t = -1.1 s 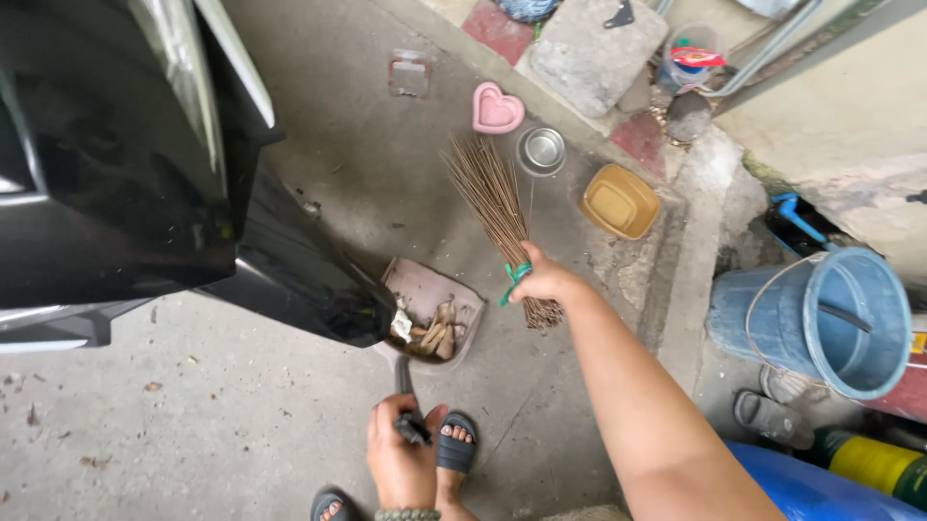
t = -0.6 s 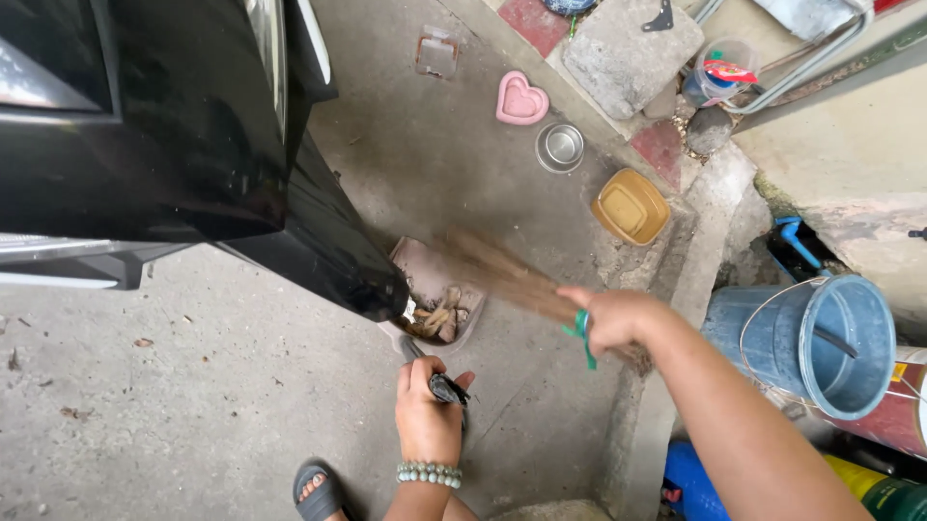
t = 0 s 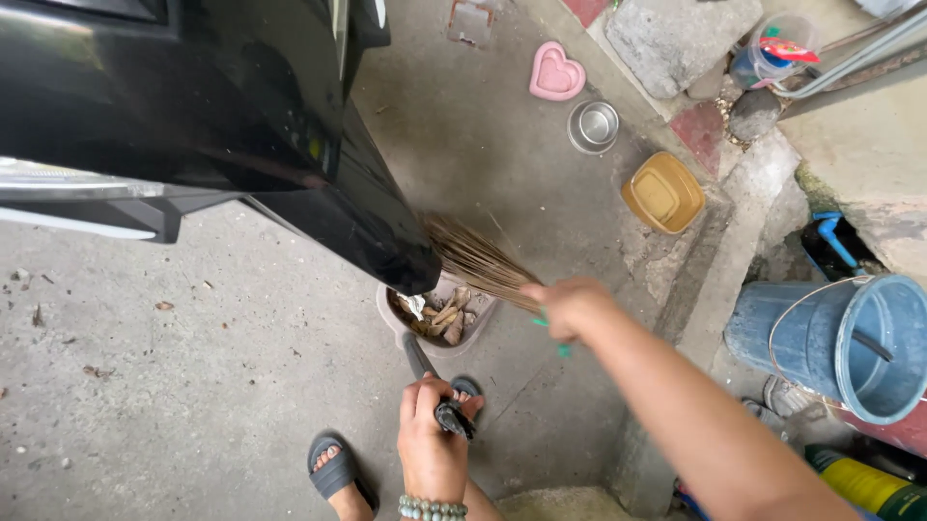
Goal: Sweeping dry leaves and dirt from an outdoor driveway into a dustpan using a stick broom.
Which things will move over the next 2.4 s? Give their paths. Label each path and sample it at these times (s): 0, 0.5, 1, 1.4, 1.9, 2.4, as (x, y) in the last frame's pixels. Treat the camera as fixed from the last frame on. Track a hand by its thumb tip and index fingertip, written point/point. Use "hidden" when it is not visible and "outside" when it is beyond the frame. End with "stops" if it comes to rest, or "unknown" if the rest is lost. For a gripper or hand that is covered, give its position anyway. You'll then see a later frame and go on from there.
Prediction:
stick broom with green tie: (495, 272) (449, 120) (543, 234) (524, 127) (577, 248) (472, 276)
pinkish dustpan with long black handle: (440, 316) (457, 265) (463, 258) (467, 254) (469, 264) (437, 328)
left hand: (478, 405)/(452, 398) (500, 361)/(470, 353) (502, 367)/(479, 354) (512, 366)/(486, 352) (502, 389)/(473, 386) (456, 449)/(431, 448)
right hand: (580, 330)/(524, 292) (488, 205)/(478, 144) (605, 315)/(579, 261) (552, 194)/(550, 147) (652, 316)/(626, 259) (535, 375)/(506, 315)

